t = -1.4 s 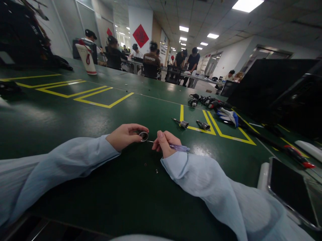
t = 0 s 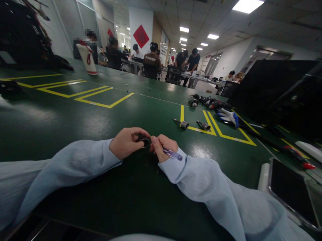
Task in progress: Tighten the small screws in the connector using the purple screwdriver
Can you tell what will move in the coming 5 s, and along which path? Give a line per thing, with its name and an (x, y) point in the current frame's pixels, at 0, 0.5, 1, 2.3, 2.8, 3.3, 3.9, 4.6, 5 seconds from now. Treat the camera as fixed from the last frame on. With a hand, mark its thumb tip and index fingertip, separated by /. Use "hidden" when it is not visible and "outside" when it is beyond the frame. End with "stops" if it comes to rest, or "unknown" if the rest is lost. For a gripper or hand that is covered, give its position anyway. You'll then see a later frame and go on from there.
purple screwdriver: (166, 151) (164, 151) (167, 147) (167, 143) (163, 146) (162, 148) (169, 148) stops
round metal connector: (144, 142) (142, 139) (145, 141) (145, 135) (146, 136) (146, 137) (145, 136) (146, 139) (147, 139)
left hand: (147, 144)/(150, 138) (146, 144)/(150, 139) (146, 145)/(155, 140) (148, 139)/(149, 130) (148, 139)/(149, 130) (148, 139)/(149, 131) (148, 138)/(148, 129) (150, 142)/(151, 133) (149, 142)/(151, 134)
right hand: (151, 139)/(153, 149) (149, 140)/(151, 150) (153, 137)/(155, 150) (151, 135)/(148, 152) (142, 144)/(148, 158) (143, 145)/(149, 159) (157, 134)/(155, 146) (152, 136)/(152, 146) (152, 136)/(152, 146)

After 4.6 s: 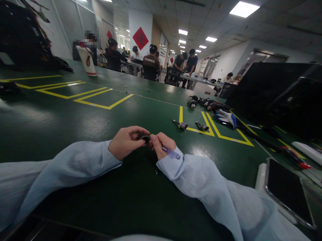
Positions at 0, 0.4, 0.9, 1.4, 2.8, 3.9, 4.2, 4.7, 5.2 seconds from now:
purple screwdriver: (165, 149) (165, 149) (165, 148) (166, 146) (167, 142) (167, 144) (165, 143) (163, 139) (164, 146)
right hand: (150, 137)/(151, 146) (151, 136)/(151, 146) (152, 136)/(151, 145) (150, 136)/(154, 143) (158, 138)/(154, 141) (158, 136)/(154, 140) (154, 136)/(149, 140) (158, 133)/(153, 137) (154, 139)/(148, 143)

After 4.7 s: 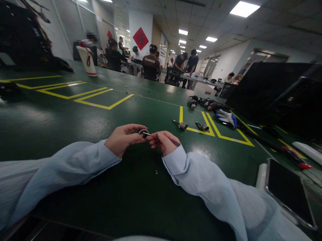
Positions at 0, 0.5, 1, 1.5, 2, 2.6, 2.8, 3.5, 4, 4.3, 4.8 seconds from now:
purple screwdriver: (163, 139) (164, 146) (162, 149) (161, 149) (164, 143) (165, 140) (165, 143) (160, 148) (158, 155) (157, 155) (159, 149)
right hand: (158, 133)/(153, 137) (154, 138)/(148, 143) (151, 143)/(145, 146) (150, 143)/(144, 146) (152, 138)/(148, 142) (158, 134)/(154, 139) (155, 137)/(150, 142) (149, 142)/(144, 147) (145, 151)/(144, 161) (144, 154)/(143, 163) (154, 147)/(152, 155)

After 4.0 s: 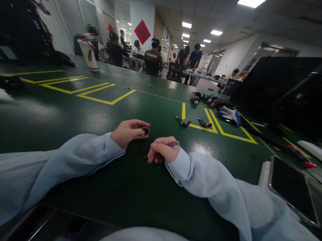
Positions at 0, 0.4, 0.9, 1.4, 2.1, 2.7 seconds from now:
right hand: (150, 146)/(149, 155) (148, 148)/(148, 157) (158, 141)/(156, 149) unknown

